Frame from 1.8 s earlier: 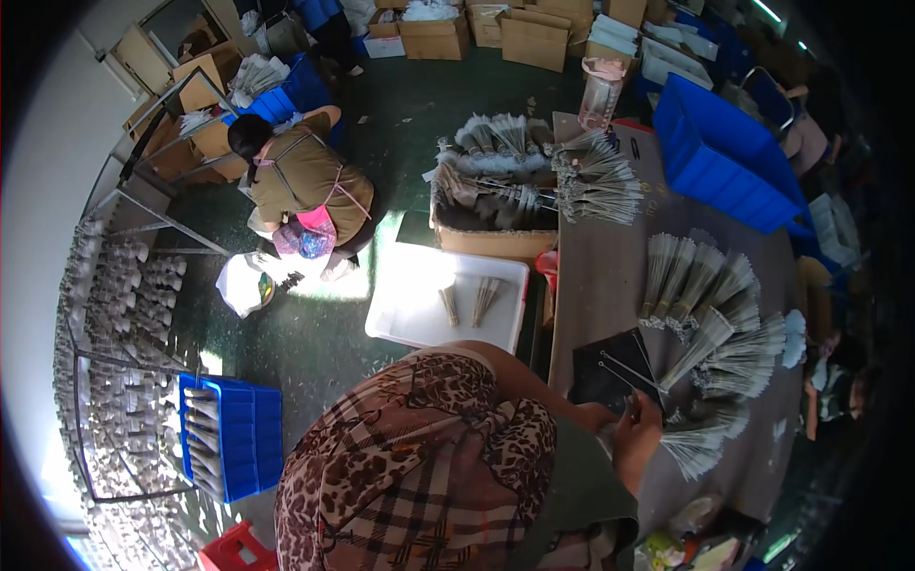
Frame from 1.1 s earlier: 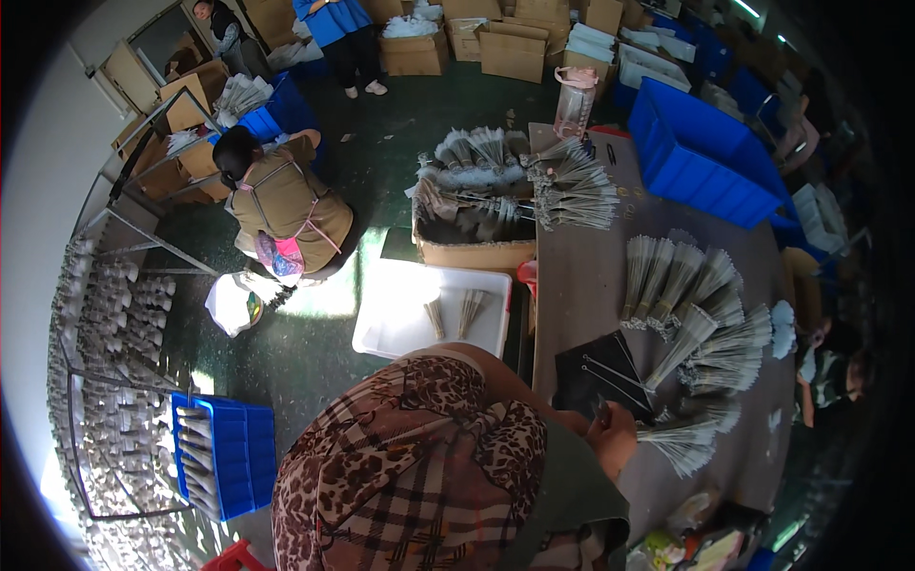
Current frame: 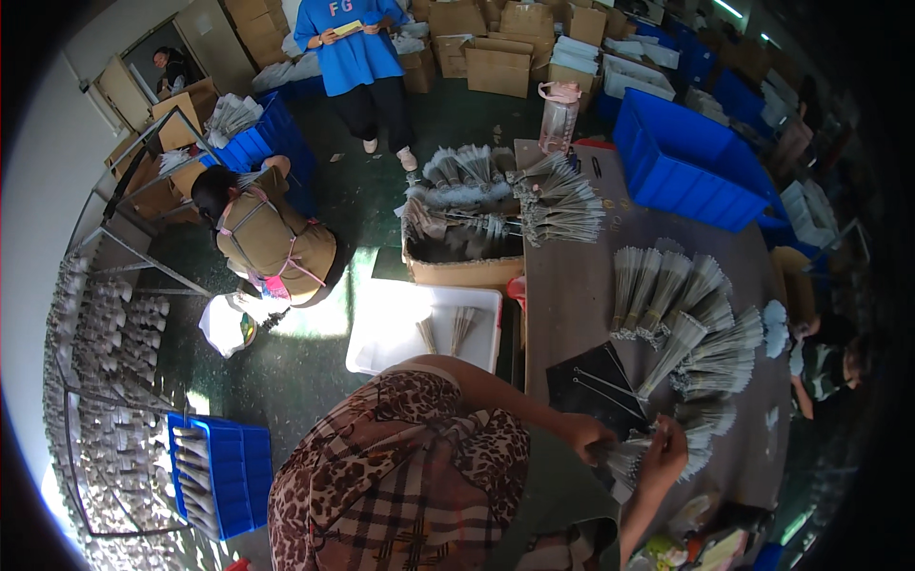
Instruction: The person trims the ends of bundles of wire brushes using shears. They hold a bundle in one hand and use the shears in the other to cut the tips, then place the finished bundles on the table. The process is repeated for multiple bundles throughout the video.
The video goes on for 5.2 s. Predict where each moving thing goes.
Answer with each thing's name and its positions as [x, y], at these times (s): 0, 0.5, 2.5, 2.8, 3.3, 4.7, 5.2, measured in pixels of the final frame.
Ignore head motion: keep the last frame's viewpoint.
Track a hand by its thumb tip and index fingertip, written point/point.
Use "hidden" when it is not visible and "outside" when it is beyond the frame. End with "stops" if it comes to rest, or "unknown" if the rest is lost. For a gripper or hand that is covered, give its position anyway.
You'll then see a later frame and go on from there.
bundle of white-tipped wire brushes: [626, 463] [651, 420] [654, 441] [653, 443] [617, 428] [605, 459] [599, 448]
red-handled shears: [665, 437] [696, 442] [672, 480] [672, 483] [672, 516] stops
left hand: [591, 465]/[610, 451] [618, 445]/[635, 413] [638, 448]/[656, 443] [640, 451]/[656, 448] [615, 441]/[624, 444] [580, 460]/[621, 466] [573, 454]/[617, 460]
right hand: [665, 428]/[665, 419] [695, 445]/[684, 422] [633, 455]/[680, 444] [633, 459]/[678, 446] [657, 489]/[665, 482] [659, 491]/[660, 488] [658, 493]/[657, 484]

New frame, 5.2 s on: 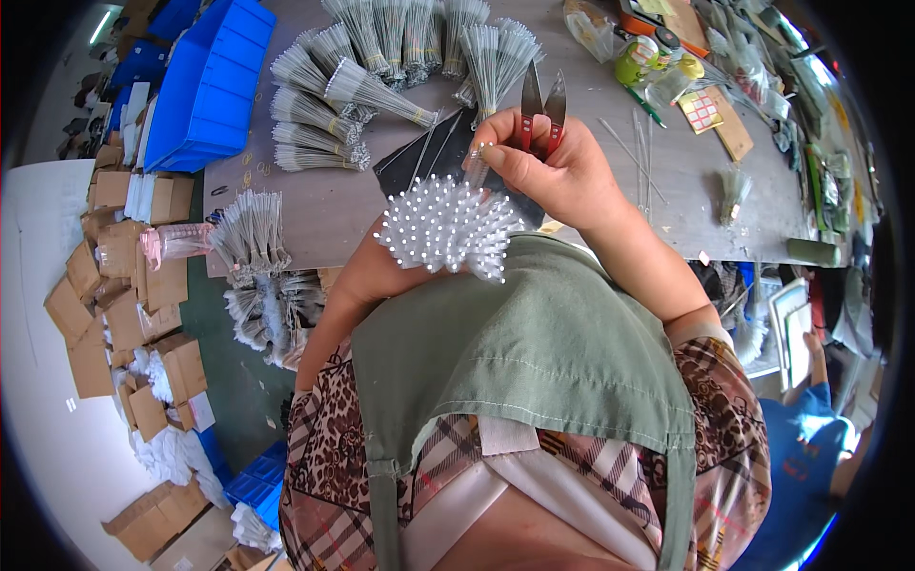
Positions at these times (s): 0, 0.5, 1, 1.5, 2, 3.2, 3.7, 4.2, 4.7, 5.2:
bundle of white-tipped wire brushes: [448, 226] [438, 215] [439, 209] [436, 202] [402, 189] [380, 188] [386, 199] [407, 172] [396, 181] [357, 182]
red-handled shears: [542, 117] [544, 119] [551, 117] [524, 115] [502, 116] [522, 110] [532, 123] [490, 108] [471, 100] [446, 126]
left hand: [456, 261]/[467, 196] [458, 268]/[458, 182] [461, 262]/[465, 190] [457, 255]/[462, 185] [431, 246]/[442, 179] [384, 252]/[434, 186] [385, 254]/[437, 197] [424, 218]/[438, 183] [410, 236]/[423, 198] [415, 193]/[425, 181]
right hand: [490, 155]/[479, 155] [487, 149]/[476, 145] [484, 143]/[474, 134] [481, 141]/[477, 135] [501, 113]/[496, 93] [480, 107]/[488, 101] [473, 152]/[461, 143] [460, 118]/[458, 116] [434, 129]/[436, 129] [417, 150]/[416, 137]

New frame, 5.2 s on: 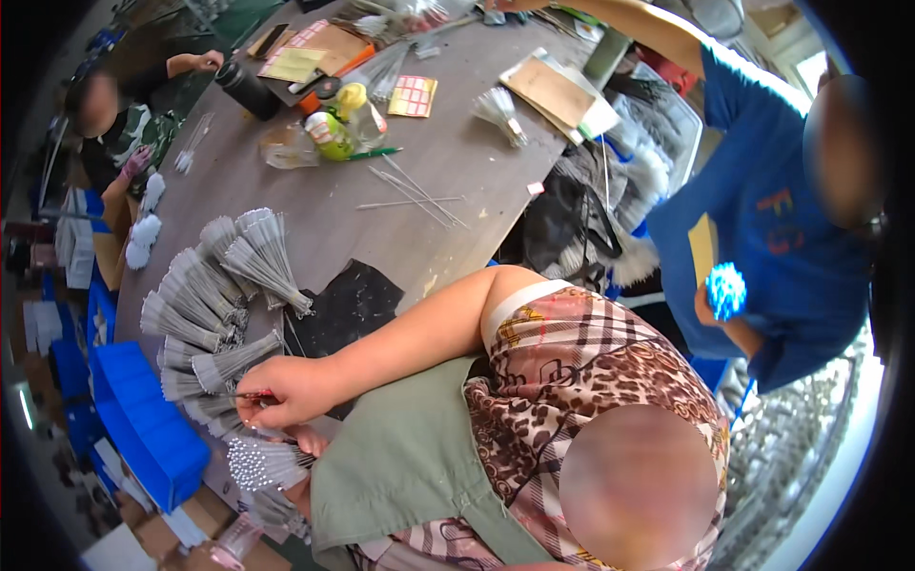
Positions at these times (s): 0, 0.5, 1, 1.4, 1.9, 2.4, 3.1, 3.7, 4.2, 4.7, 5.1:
bundle of white-tipped wire brushes: [267, 464] [263, 413] [261, 393] [262, 387] [262, 387] [263, 385] [262, 383] [259, 380] [277, 401] [270, 399] [256, 370]
red-handled shears: [260, 397] [280, 330] [281, 311] [282, 318] [275, 318] [276, 295] [284, 311] [279, 269] [341, 52] hidden hidden
brown paper notebook: [339, 47] [339, 47] [339, 47] [339, 47] [339, 47] [339, 47] [339, 47] [339, 47] [339, 47] [329, 44] [384, 2]
left hand: [296, 436]/[294, 420] [298, 418]/[292, 386] [302, 419]/[288, 370] [303, 409]/[292, 371] [303, 405]/[297, 383] [308, 400]/[295, 381] [305, 394]/[288, 366] [301, 386]/[285, 359] [304, 396]/[297, 390] [292, 392]/[286, 389] [282, 367]/[276, 359]
right hand: [265, 429]/[257, 421] [269, 371]/[267, 364] [271, 346]/[270, 338] [276, 340]/[270, 331] [283, 321]/[270, 308] [262, 311]/[271, 323] [270, 327]/[286, 331] [268, 275]/[274, 277] [341, 60]/[347, 59] [339, 63]/[342, 64] outside

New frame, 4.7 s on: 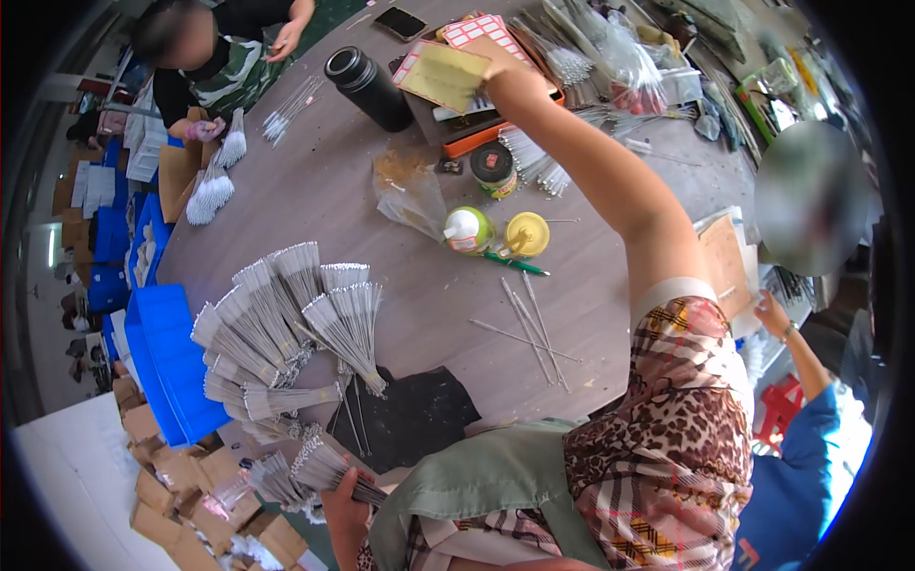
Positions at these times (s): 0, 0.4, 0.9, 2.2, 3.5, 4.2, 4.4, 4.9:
bundle of white-tipped wire brushes: [327, 467] [321, 446] [339, 435] [371, 477] [356, 481] stops
red-handled shears: hidden hidden hidden [402, 480] [364, 492] [361, 498] [362, 488] [369, 501]
brown paper notebook: [495, 60] [608, 66] [730, 241] [717, 276] stops
left hand: [352, 472]/[345, 457] [349, 455]/[343, 436] [365, 447]/[360, 424] [413, 474]/[400, 453] [374, 461]/[351, 442] [375, 465]/[359, 449] [375, 468]/[360, 451] [355, 487]/[340, 478]
right hand: [503, 94]/[505, 94] [667, 95]/[665, 79] [734, 290]/[734, 281] [385, 528]/[362, 474] [376, 525]/[329, 480] [371, 530]/[331, 487] [374, 521]/[337, 483] [365, 514]/[344, 499]

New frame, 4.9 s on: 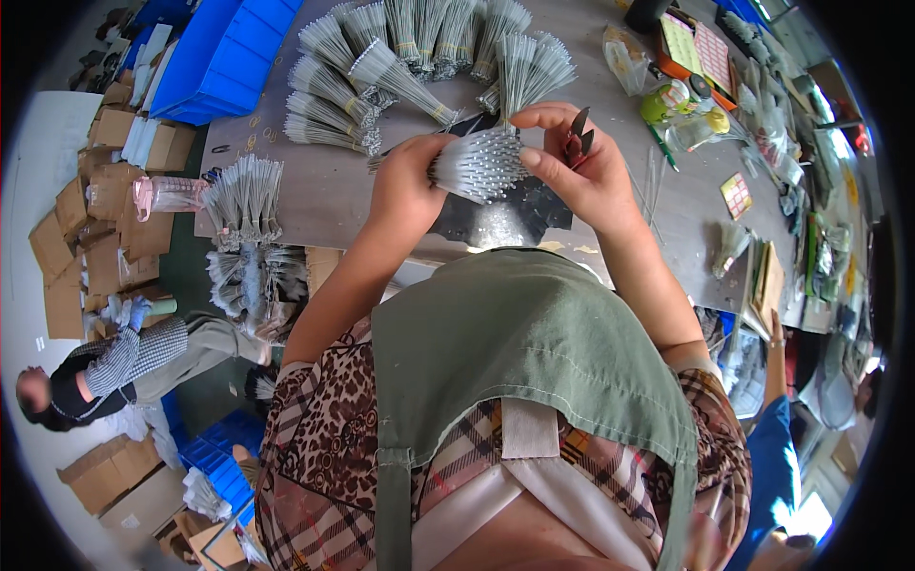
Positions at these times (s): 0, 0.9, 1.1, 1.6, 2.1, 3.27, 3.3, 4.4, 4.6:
bundle of white-tipped wire brushes: [476, 164] [484, 214] [483, 210] [488, 208] [484, 231] [471, 191] [468, 192] [479, 195] [466, 164]
red-handled shears: [578, 141] [530, 174] [522, 173] [567, 155] [712, 91] [536, 141] [531, 143] [519, 155] [544, 130]
left hand: [455, 169]/[455, 144] [461, 228]/[457, 199] [472, 241]/[462, 205] [477, 246]/[463, 205] [478, 261]/[474, 229] [487, 238]/[478, 200] [486, 239]/[479, 200] [489, 241]/[484, 202] [479, 210]/[469, 174]
right hand: [524, 164]/[522, 128] [511, 183]/[510, 180] [504, 179]/[506, 178] [535, 153]/[542, 157] [682, 73]/[678, 80] [506, 156]/[491, 157] [503, 159]/[489, 160] [505, 186]/[480, 169] [506, 153]/[499, 140]

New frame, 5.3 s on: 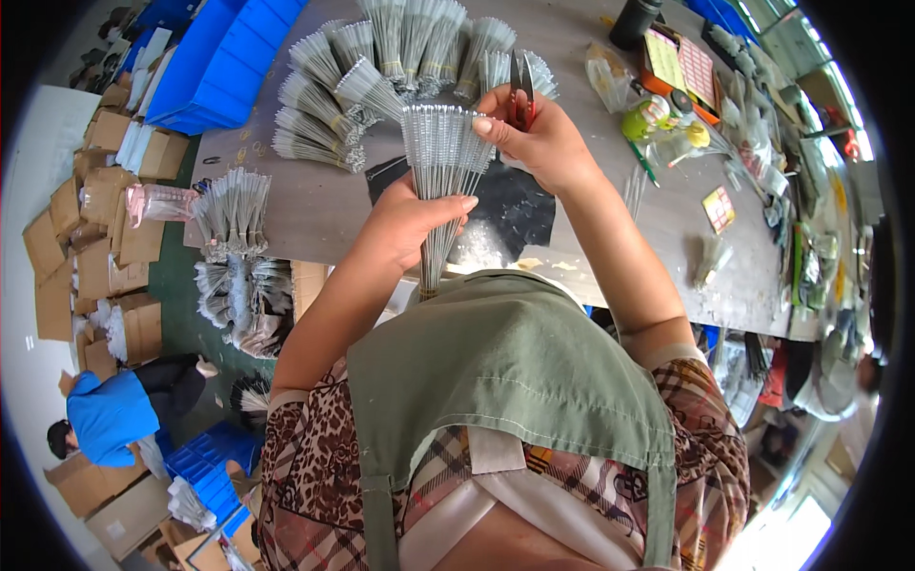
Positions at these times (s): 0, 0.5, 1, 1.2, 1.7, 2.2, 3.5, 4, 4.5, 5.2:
bundle of white-tipped wire brushes: [445, 174] [465, 187] [497, 200] [501, 202] [490, 207] [474, 206] [441, 200] [447, 197] [452, 195] [459, 197]
red-handled shears: [520, 97] [572, 131] [593, 151] [595, 151] [581, 160] [573, 153] [533, 133] [528, 134] [534, 128] hidden
left hand: [469, 204]/[460, 185] [487, 213]/[483, 198] [513, 233]/[509, 217] [512, 230]/[510, 216] [503, 237]/[501, 221] [492, 229]/[490, 217] [453, 222]/[455, 210] [456, 216]/[457, 200] [460, 210]/[463, 197] [458, 223]/[464, 208]
right hand: [483, 124]/[484, 117] [525, 150]/[525, 137] [550, 163]/[561, 177] [559, 168]/[566, 177] [544, 173]/[549, 180] [537, 163]/[544, 173] [494, 157]/[499, 159] [489, 157]/[492, 157] [504, 145]/[507, 155] [453, 121]/[463, 121]

